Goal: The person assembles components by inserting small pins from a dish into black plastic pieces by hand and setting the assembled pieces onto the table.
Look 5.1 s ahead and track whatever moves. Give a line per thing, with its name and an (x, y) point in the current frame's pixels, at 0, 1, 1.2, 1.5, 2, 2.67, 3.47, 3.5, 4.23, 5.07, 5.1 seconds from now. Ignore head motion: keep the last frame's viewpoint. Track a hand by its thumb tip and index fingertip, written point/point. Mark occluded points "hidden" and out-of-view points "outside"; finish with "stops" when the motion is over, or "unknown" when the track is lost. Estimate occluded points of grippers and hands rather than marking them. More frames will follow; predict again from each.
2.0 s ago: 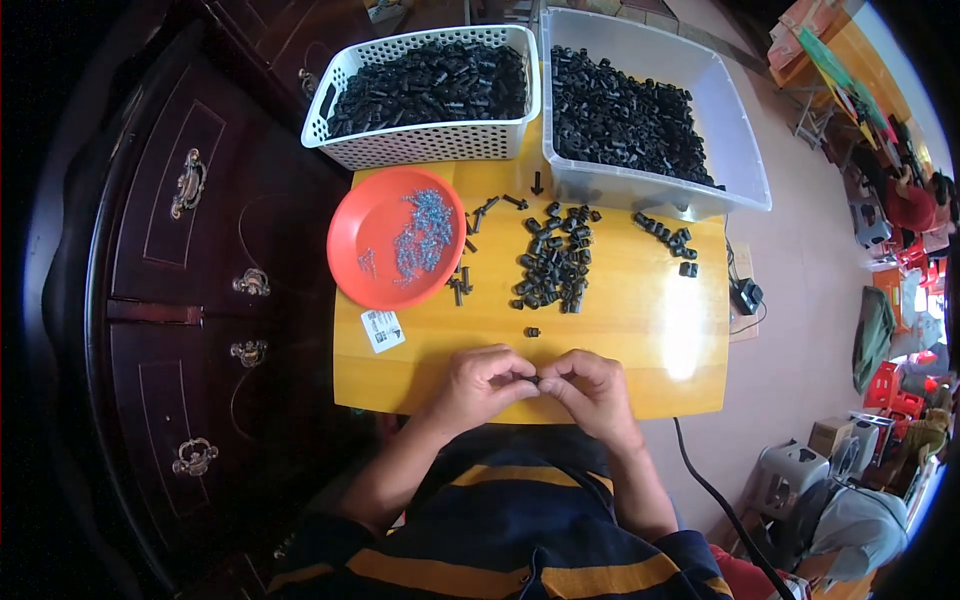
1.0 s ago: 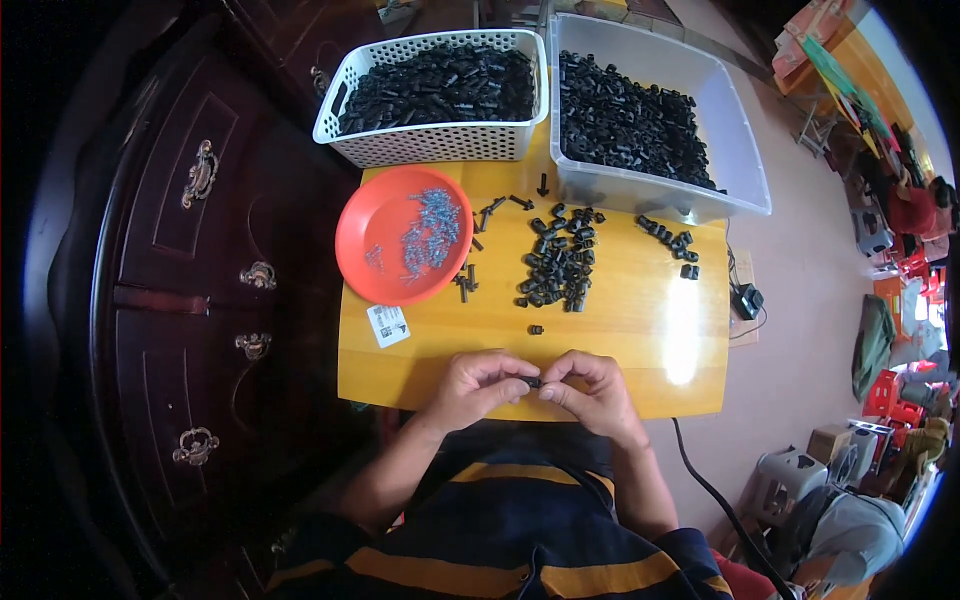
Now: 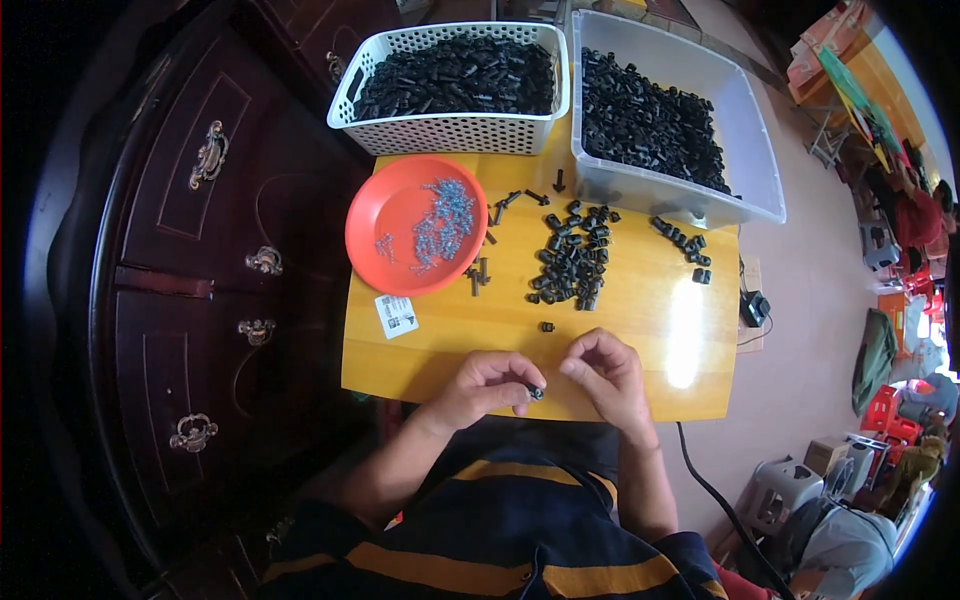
black plastic tube piece: (534, 391) (524, 382) (533, 378) (547, 374) (564, 375) (573, 380) (574, 389) (574, 389) (594, 370) (564, 355) (560, 351)
black plastic cap: (546, 327) hidden hidden hidden hidden (590, 390) (587, 392) (587, 392) (600, 367) (567, 360) (563, 357)
left hand: (528, 395)/(538, 384) (513, 384)/(526, 377) (523, 380)/(536, 373) (538, 377)/(550, 372) (555, 380)/(566, 372) (565, 384)/(576, 376) (573, 394)/(581, 385) (574, 393)/(582, 384) (587, 389)/(601, 355) (566, 367)/(574, 341) (562, 365)/(570, 339)
right hand: (559, 372)/(568, 364) (586, 359)/(597, 353) (586, 367)/(597, 362) (598, 370)/(605, 365) (612, 359)/(595, 358) (593, 391)/(592, 383) (590, 395)/(597, 390) (590, 395)/(597, 390) (595, 376)/(588, 370) (626, 364)/(623, 352) (627, 364)/(623, 353)

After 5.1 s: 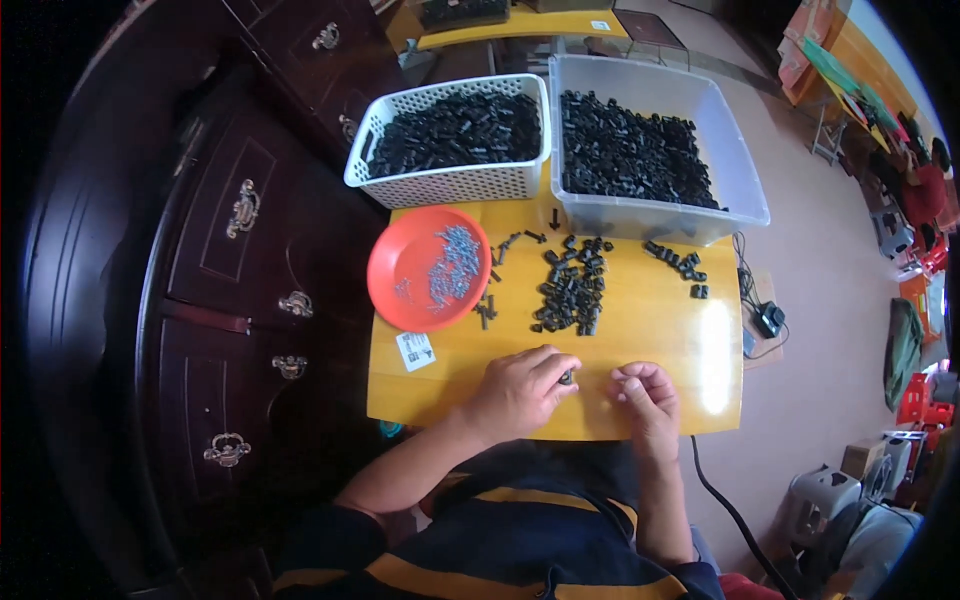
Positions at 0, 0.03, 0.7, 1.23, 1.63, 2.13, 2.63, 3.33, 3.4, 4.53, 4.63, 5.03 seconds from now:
black plastic tube piece: hidden hidden (587, 330) (586, 326) (598, 341) (559, 366) (541, 368) (538, 360) (540, 360) (553, 370) (554, 373) (568, 384)
left hand: (569, 387)/(573, 362) (565, 386)/(570, 361) (502, 283)/(506, 259) (533, 360)/(539, 350) (534, 360)/(539, 351) (565, 375)/(567, 360) (539, 374)/(546, 370) (532, 363)/(543, 354) (533, 363)/(544, 355) (556, 377)/(556, 363) (556, 375)/(560, 364) (562, 386)/(569, 375)
right hand: (629, 382)/(625, 371) (630, 382)/(626, 372) (607, 357)/(609, 340) (586, 340)/(593, 317) (606, 349)/(608, 341) (586, 354)/(588, 348) (613, 274)/(608, 255) (622, 290)/(631, 288) (621, 303)/(627, 302) (594, 380)/(596, 378) (595, 382)/(597, 380) (583, 390)/(587, 384)

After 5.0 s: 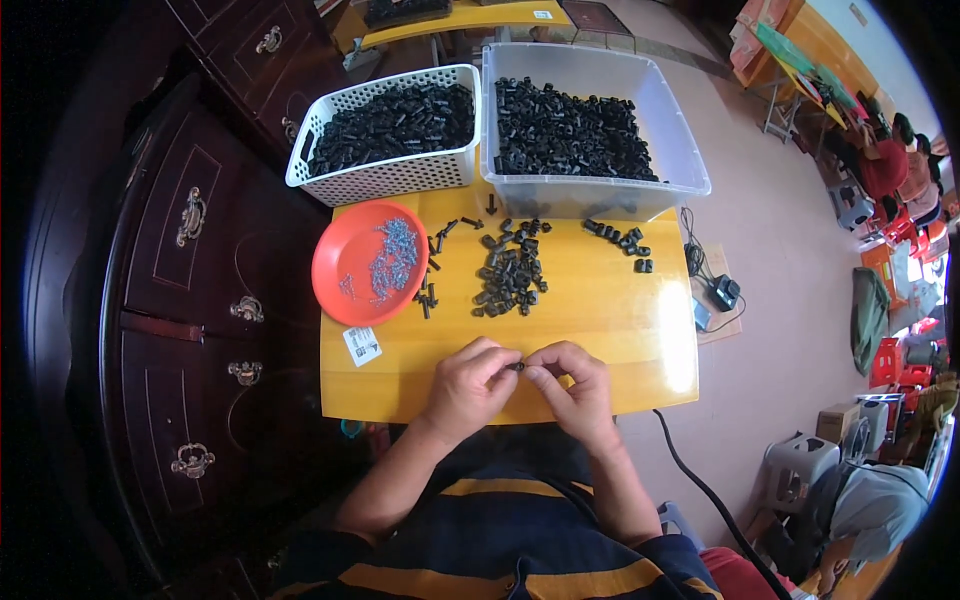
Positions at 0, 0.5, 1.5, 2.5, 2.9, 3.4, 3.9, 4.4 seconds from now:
black plastic cap: hidden hidden (528, 309) (535, 351) (538, 369) (535, 376) (535, 376) (523, 354)
left hand: (509, 369)/(515, 357) (516, 384)/(513, 371) (502, 367)/(505, 359) (498, 361)/(509, 354) (503, 366)/(514, 359) (518, 374)/(527, 365) (524, 377)/(532, 369) (514, 361)/(521, 336)
right hand: (530, 371)/(534, 365) (531, 381)/(532, 375) (535, 329)/(538, 315) (532, 363)/(528, 357) (541, 373)/(529, 359) (540, 382)/(542, 375) (538, 383)/(542, 378) (526, 365)/(524, 354)

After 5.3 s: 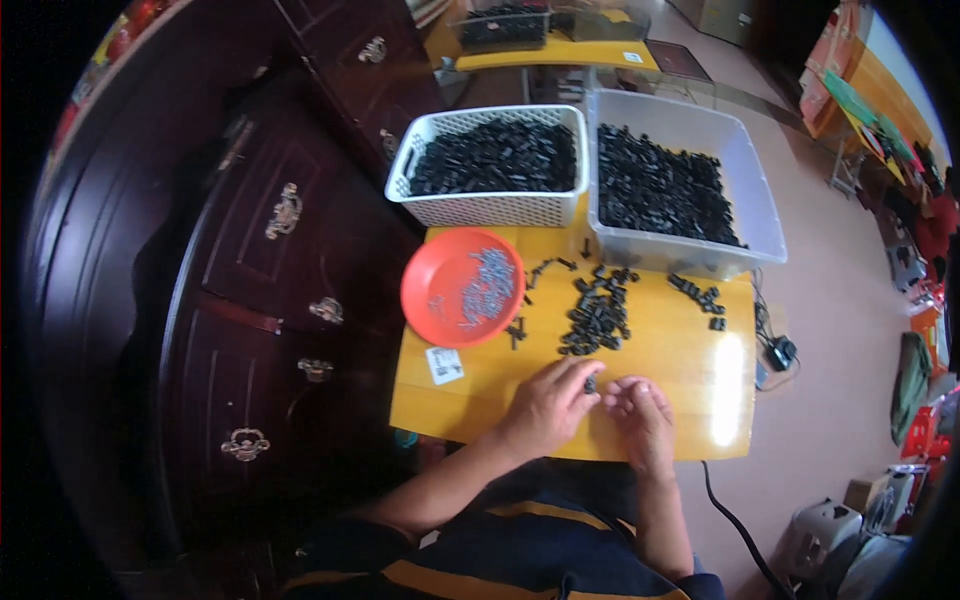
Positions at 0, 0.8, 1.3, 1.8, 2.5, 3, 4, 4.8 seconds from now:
black plastic tube piece: hidden hidden hidden hidden (572, 378) (567, 384) (548, 370) (548, 371)
small metal pin: hidden hidden hidden hidden hidden hidden (620, 342) (577, 381)
left hand: (595, 393)/(599, 366) (494, 259)/(491, 218) (567, 380)/(574, 363) (569, 372)/(576, 354) (570, 384)/(571, 375) (567, 387)/(569, 379) (550, 377)/(553, 367) (551, 375)/(552, 365)
right hand: (643, 384)/(624, 383) (632, 391)/(621, 390) (663, 319)/(668, 304) (667, 291)/(669, 290) (670, 304)/(676, 306) (678, 304)/(686, 298) (625, 343)/(623, 337) (584, 385)/(585, 383)

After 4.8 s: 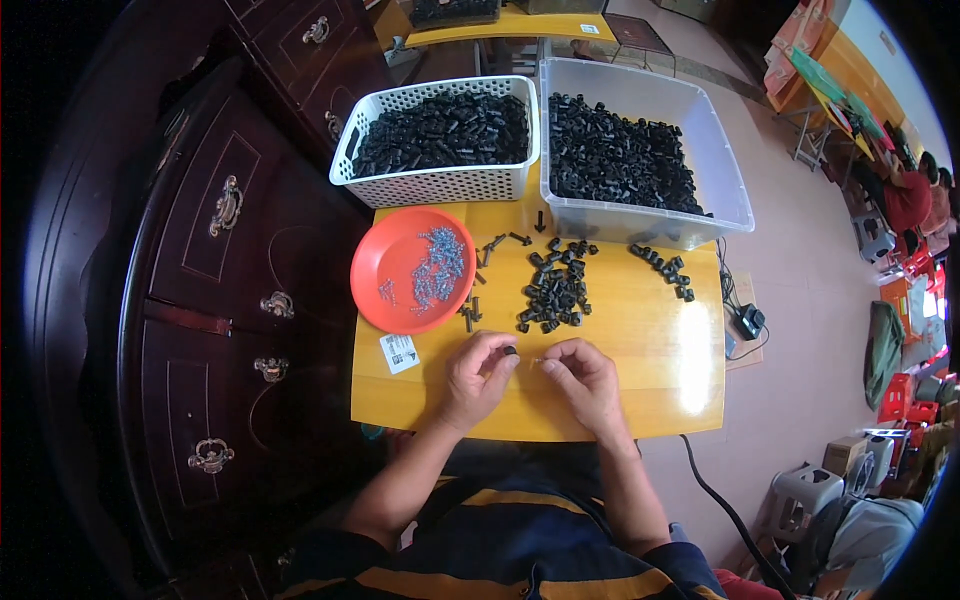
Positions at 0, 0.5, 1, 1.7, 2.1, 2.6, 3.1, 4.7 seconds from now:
black plastic tube piece: (509, 351) (520, 359) (526, 365) (526, 370) (513, 360) (509, 355) (516, 363) (544, 363)
black plastic cap: hidden hidden hidden (523, 327) (525, 328) (542, 355) (534, 366) (547, 358)
left hand: (512, 356)/(512, 345) (517, 365)/(515, 355) (520, 370)/(521, 358) (526, 376)/(526, 365) (514, 366)/(511, 356) (507, 362)/(509, 351) (510, 369)/(517, 356) (539, 369)/(543, 341)
right hand: (548, 364)/(549, 361) (540, 366)/(540, 364) (539, 370)/(543, 365) (532, 373)/(540, 374) (530, 340)/(532, 328) (546, 357)/(544, 355) (541, 370)/(540, 364) (547, 367)/(543, 363)

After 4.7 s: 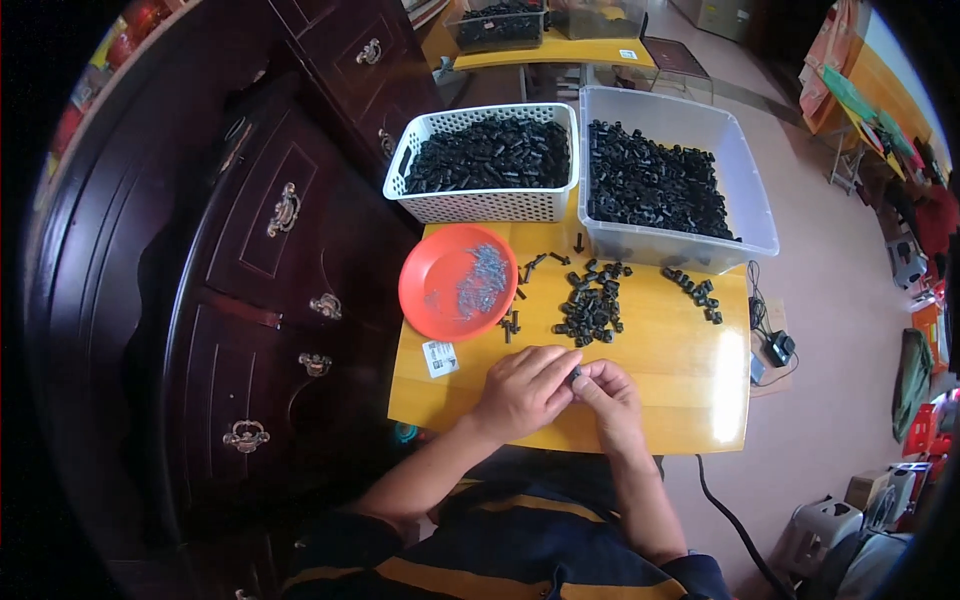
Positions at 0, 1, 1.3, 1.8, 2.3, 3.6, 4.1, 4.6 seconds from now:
black plastic tube piece: (574, 375) (455, 210) hidden hidden hidden hidden hidden hidden
black plastic cap: (578, 371) (459, 213) hidden hidden hidden hidden hidden hidden
left hand: (570, 381)/(575, 354) (464, 227)/(459, 198) (431, 242)/(426, 231) (437, 309)/(430, 292) (433, 304)/(438, 296) (446, 316)/(444, 303) (442, 310)/(444, 300) (449, 307)/(456, 277)
right hand: (577, 380)/(574, 376) (610, 374)/(603, 377) (609, 376)/(602, 379) (603, 379)/(599, 380) (602, 380)/(596, 382) (562, 384)/(556, 387) (558, 385)/(551, 386) (637, 304)/(645, 291)

